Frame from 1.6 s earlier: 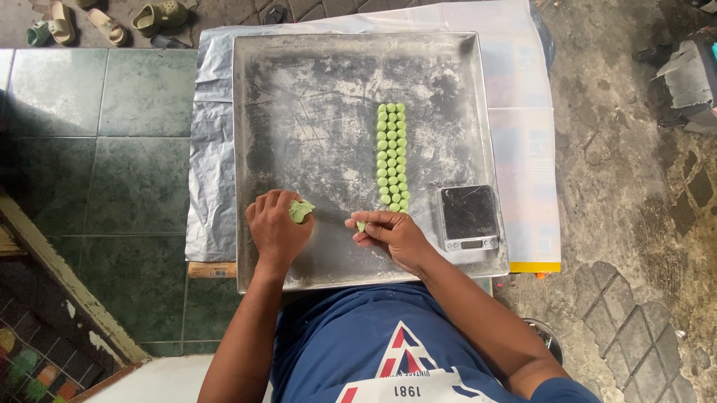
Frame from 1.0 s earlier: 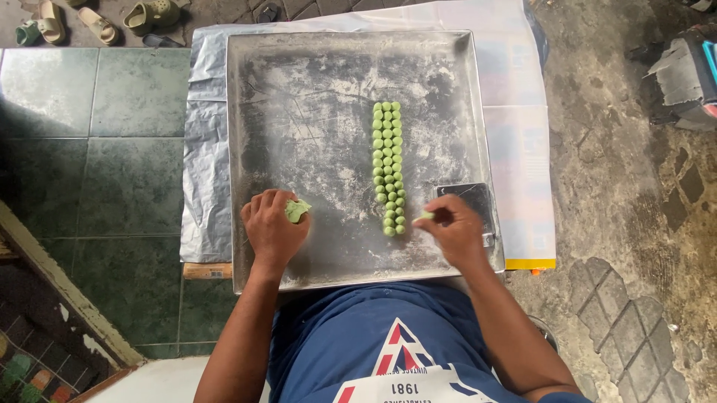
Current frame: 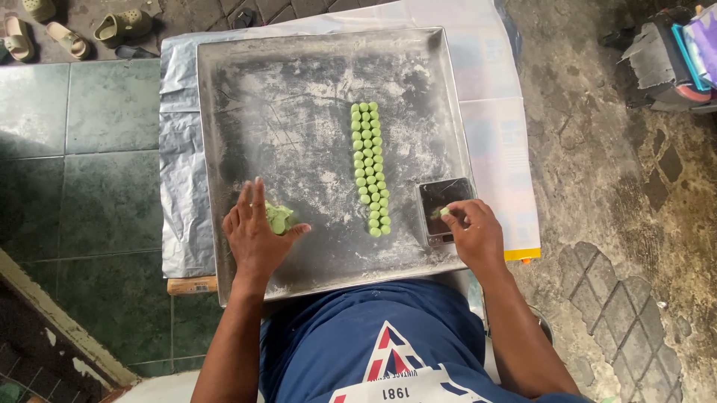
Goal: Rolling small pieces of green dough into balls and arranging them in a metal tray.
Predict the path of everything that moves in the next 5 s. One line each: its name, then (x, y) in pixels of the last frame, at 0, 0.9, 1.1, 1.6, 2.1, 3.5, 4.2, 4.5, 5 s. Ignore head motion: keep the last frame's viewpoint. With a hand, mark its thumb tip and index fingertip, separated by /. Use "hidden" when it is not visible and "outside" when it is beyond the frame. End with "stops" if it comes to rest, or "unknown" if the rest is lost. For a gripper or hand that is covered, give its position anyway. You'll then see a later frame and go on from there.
small green dough ball: (445, 212) (340, 238) hidden hidden hidden hidden hidden hidden hidden
left hand: (312, 224)/(260, 178) (313, 196)/(347, 179) (340, 203)/(377, 191) (370, 258)/(388, 225) (321, 214)/(390, 198) (323, 316)/(310, 217) (308, 207)/(381, 191) (372, 266)/(371, 208) (355, 286)/(403, 213)
right hand: (443, 214)/(449, 211) (356, 258)/(352, 219) (339, 259)/(350, 193) (337, 305)/(325, 207) (328, 328)/(315, 227) (332, 328)/(311, 228) (343, 335)/(313, 260) (324, 311)/(327, 219) (348, 313)/(340, 206)

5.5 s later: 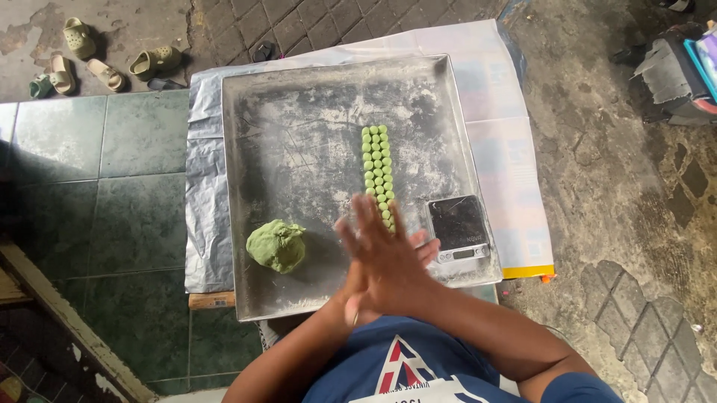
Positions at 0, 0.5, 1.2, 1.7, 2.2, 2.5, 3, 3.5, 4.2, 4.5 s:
left hand: (340, 313)/(335, 222) (367, 263)/(384, 246) (318, 213)/(388, 204) (321, 214)/(390, 202) (316, 210)/(385, 196) (339, 337)/(323, 236) (341, 343)/(332, 233) (376, 267)/(399, 215) (333, 200)/(406, 198) (372, 210)/(437, 221)
right hand: (353, 312)/(346, 224) (346, 318)/(339, 220) (353, 343)/(326, 268) (353, 346)/(322, 264) (349, 336)/(324, 258) (342, 329)/(332, 236) (348, 333)/(335, 239) (343, 337)/(334, 240) (356, 356)/(332, 268) (350, 280)/(367, 198)

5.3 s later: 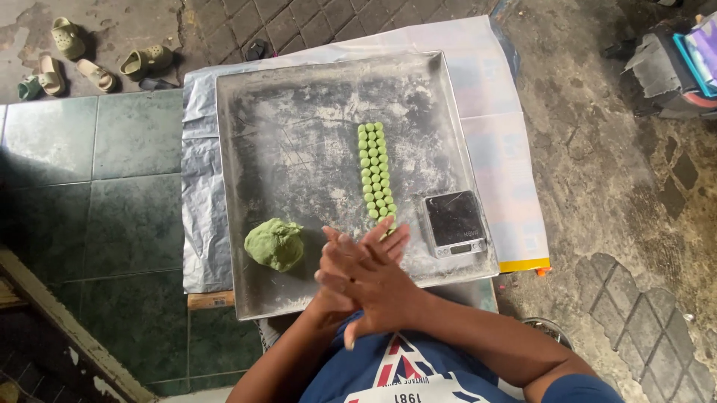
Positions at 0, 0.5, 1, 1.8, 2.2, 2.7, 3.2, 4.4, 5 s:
left hand: (341, 302)/(351, 230) (336, 281)/(353, 233) (320, 225)/(395, 218) (330, 226)/(398, 218) (393, 286)/(388, 266) (326, 224)/(385, 210) (323, 219)/(390, 208) (322, 215)/(385, 203) (306, 223)/(372, 211)
right hand: (345, 350)/(315, 274) (340, 347)/(313, 276) (343, 358)/(307, 289) (338, 343)/(311, 248) (344, 298)/(342, 218) (350, 309)/(340, 222) (341, 319)/(329, 230) (337, 344)/(308, 275) (345, 320)/(322, 245)

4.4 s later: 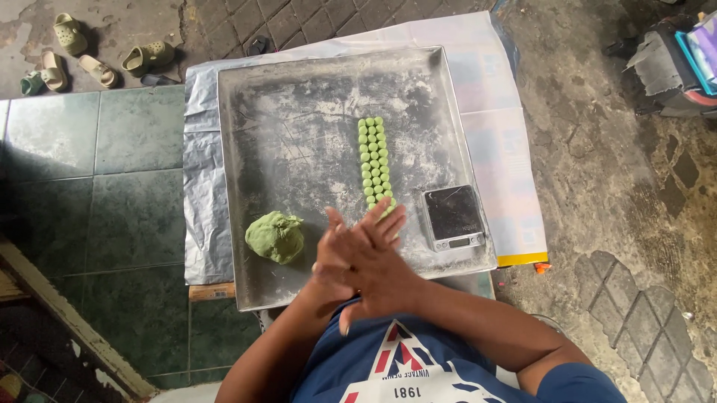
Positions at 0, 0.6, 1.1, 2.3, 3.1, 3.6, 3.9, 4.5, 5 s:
left hand: (326, 206)/(389, 196) (309, 214)/(376, 203) (330, 268)/(344, 206) (297, 223)/(336, 205) (323, 212)/(387, 198) (328, 288)/(335, 219) (326, 225)/(392, 211) (347, 276)/(345, 204) (353, 216)/(368, 211)
right hand: (339, 335)/(311, 266) (348, 311)/(326, 236) (343, 303)/(326, 224) (336, 350)/(310, 267) (345, 312)/(329, 227) (343, 310)/(329, 222) (339, 351)/(306, 279) (348, 303)/(328, 221) (433, 227)/(448, 168)

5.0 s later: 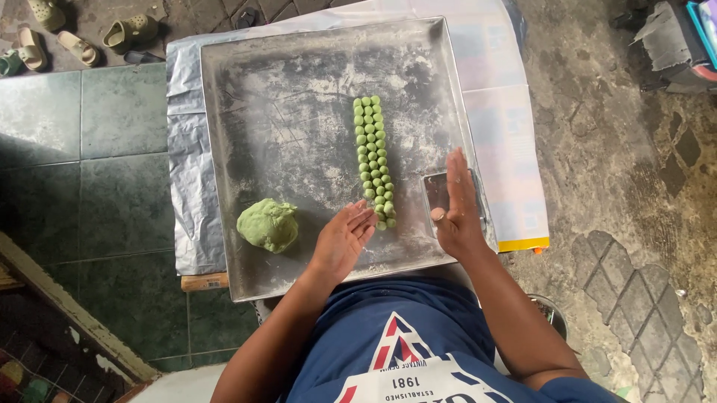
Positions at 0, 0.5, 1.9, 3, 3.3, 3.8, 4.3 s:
small green dough ball: (389, 207) (385, 210) hidden hidden hidden hidden (368, 242)
left hand: (349, 203)/(364, 198) (363, 219)/(359, 204) (330, 204)/(379, 196) (359, 260)/(365, 208) (318, 209)/(384, 197) (358, 266)/(379, 215) (348, 217)/(376, 218)
right hand: (432, 218)/(448, 154) (384, 215)/(389, 206) (342, 287)/(337, 196) (336, 325)/(313, 241) (338, 302)/(330, 211) (333, 300)/(330, 218) (371, 255)/(378, 181)

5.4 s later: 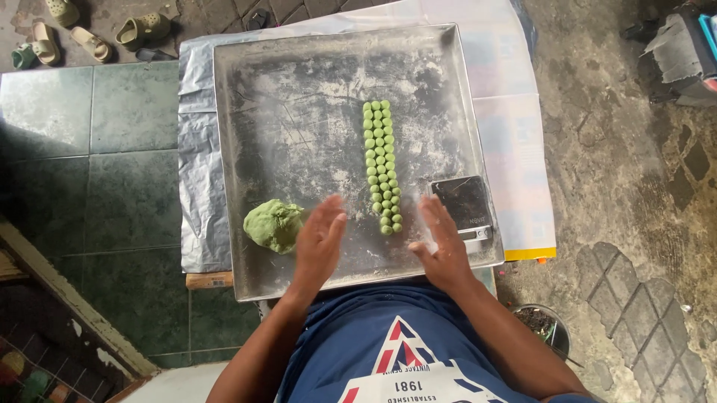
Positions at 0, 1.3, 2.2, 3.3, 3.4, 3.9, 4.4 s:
small green dough piece: hidden hidden (307, 224) (360, 253) (366, 255) (366, 249) (433, 226)
left hand: (343, 215)/(336, 196) (302, 221)/(295, 209) (307, 225)/(301, 213) (303, 211)/(292, 206) stops
right hand: (408, 253)/(418, 205) (302, 227)/(300, 215) (314, 230)/(311, 228) (358, 250)/(351, 244) (363, 242)/(357, 249) (361, 251)/(361, 248) (418, 232)/(428, 220)

